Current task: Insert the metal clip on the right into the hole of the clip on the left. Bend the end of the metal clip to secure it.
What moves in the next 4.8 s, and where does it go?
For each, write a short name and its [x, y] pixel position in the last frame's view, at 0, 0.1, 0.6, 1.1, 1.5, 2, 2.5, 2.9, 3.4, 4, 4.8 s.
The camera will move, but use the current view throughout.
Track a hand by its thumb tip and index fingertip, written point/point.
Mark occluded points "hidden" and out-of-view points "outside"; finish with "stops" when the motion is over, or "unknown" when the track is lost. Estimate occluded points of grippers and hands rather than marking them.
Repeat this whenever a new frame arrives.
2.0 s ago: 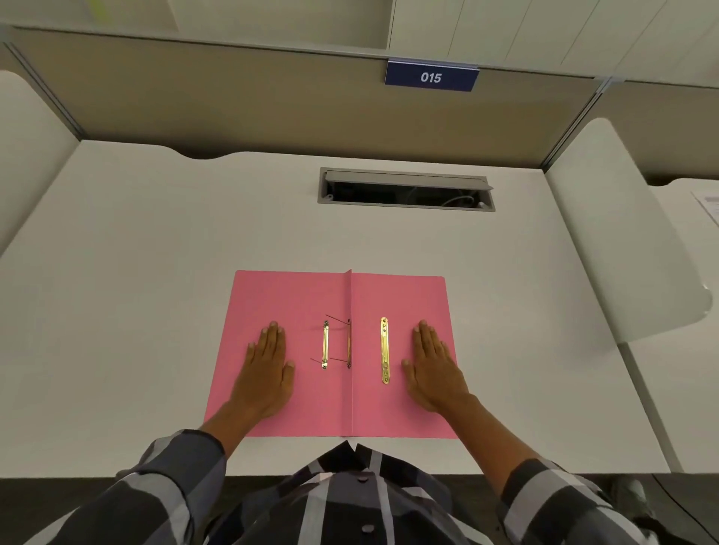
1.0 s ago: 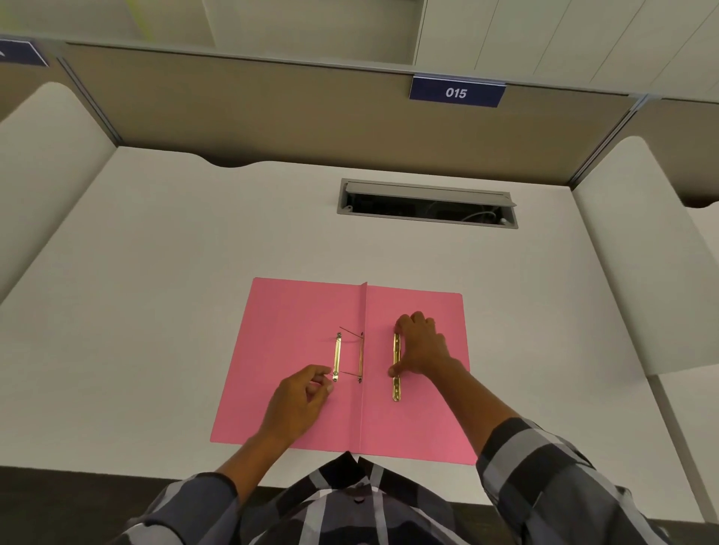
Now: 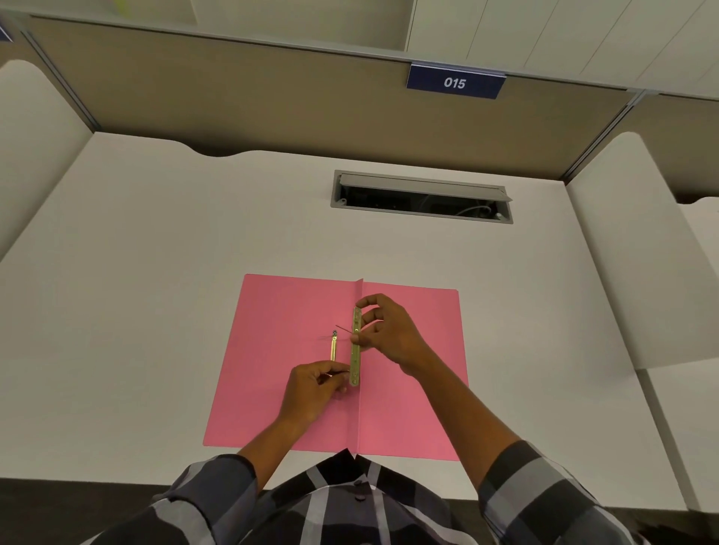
left hand: [343, 378]/[349, 367] [343, 377]/[349, 367] [341, 380]/[349, 367] [337, 379]/[344, 369] [329, 347]/[332, 326] [338, 346]/[348, 328] [341, 351]/[349, 333] [323, 353]/[334, 333] [338, 388]/[349, 360] [357, 400]/[362, 364] [355, 397]/[362, 363]
right hand: [355, 342]/[360, 311] [353, 342]/[358, 312] [349, 345]/[351, 316] [351, 347]/[353, 318] [357, 345]/[353, 317] [354, 348]/[349, 318] [354, 351]/[350, 320] [357, 344]/[350, 317] [353, 353]/[353, 320] [361, 351]/[361, 314] [371, 331]/[370, 327]

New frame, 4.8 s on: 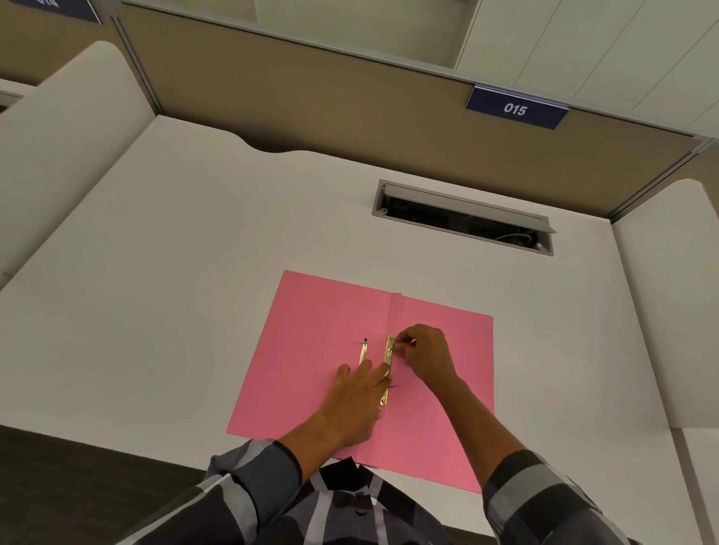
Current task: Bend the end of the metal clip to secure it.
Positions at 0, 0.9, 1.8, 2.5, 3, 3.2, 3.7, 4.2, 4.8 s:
left hand: [378, 409]/[388, 375] [375, 410]/[385, 376] [376, 410]/[385, 374] [376, 410]/[385, 375] [379, 417]/[389, 368] [376, 424]/[392, 374] [366, 425]/[386, 367] stops
right hand: [400, 345]/[400, 341] [395, 339]/[390, 335] [396, 335]/[389, 334] [395, 339]/[391, 335] [395, 381]/[395, 362] [380, 391]/[386, 380] [392, 401]/[385, 394] [385, 403]/[381, 407] [383, 402]/[380, 412]

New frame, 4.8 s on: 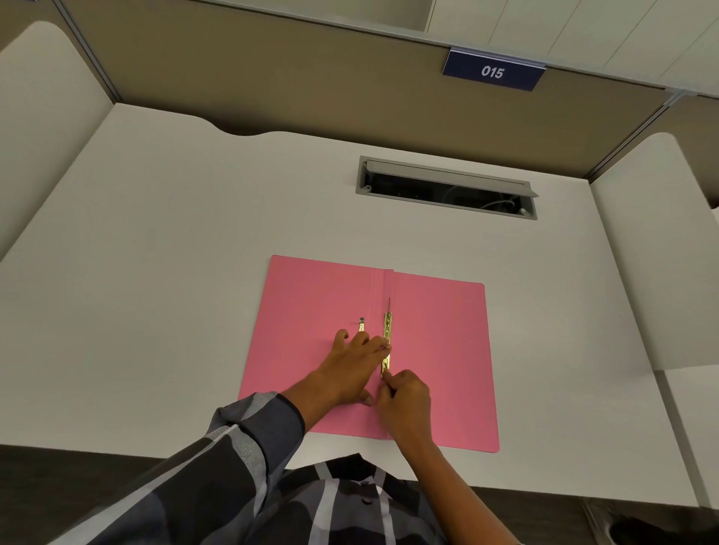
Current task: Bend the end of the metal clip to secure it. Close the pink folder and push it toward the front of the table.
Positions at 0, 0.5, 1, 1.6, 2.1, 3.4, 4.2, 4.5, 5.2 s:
pink folder: [373, 349] [373, 349] [373, 349] [373, 349] [373, 349] [373, 349] [381, 349] [411, 353] [437, 352]
left hand: [371, 400]/[386, 344] [370, 400]/[386, 343] [368, 398]/[386, 345] [368, 392]/[386, 345] [369, 400]/[386, 343] [284, 326]/[253, 318] [272, 294]/[280, 305] [345, 297]/[363, 289] [399, 349]/[400, 352]
right hand: [386, 377]/[384, 386] [390, 380]/[386, 382] [376, 381]/[382, 389] [377, 384]/[378, 390] [388, 389]/[385, 390] [386, 383]/[385, 361] [388, 383]/[387, 362] [390, 377]/[386, 357] [495, 357]/[480, 372]

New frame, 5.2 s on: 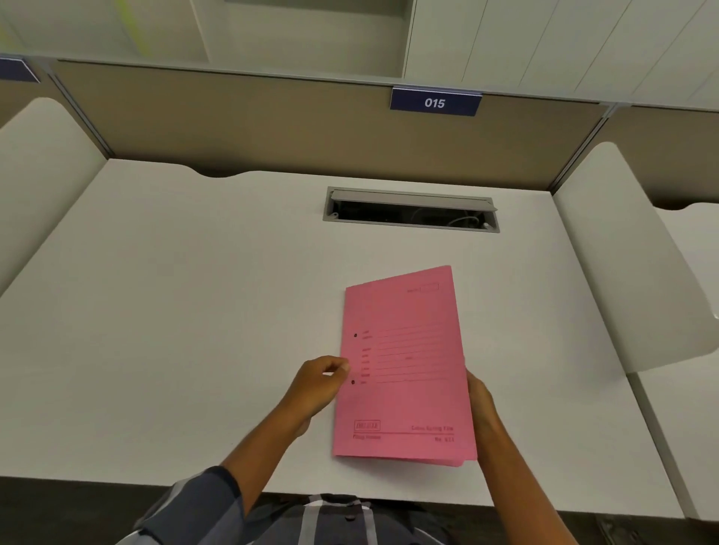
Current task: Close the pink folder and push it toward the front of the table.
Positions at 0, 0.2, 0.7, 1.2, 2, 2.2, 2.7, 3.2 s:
pink folder: [402, 366] [402, 369] [400, 372] [399, 374] [372, 353] [338, 332] [215, 255] [221, 209]
left hand: [348, 361]/[353, 365] [344, 364]/[339, 360] [346, 372]/[338, 366] [347, 370]/[346, 370] [318, 358]/[315, 344] [281, 332]/[277, 320] [156, 252]/[154, 248] [171, 199]/[172, 198]
right hand: [446, 365]/[433, 381] [484, 368]/[450, 380] [469, 387]/[465, 391] [471, 386]/[464, 396] [441, 378]/[427, 364] [398, 363]/[387, 345] [263, 282]/[251, 260] [258, 234]/[242, 211]

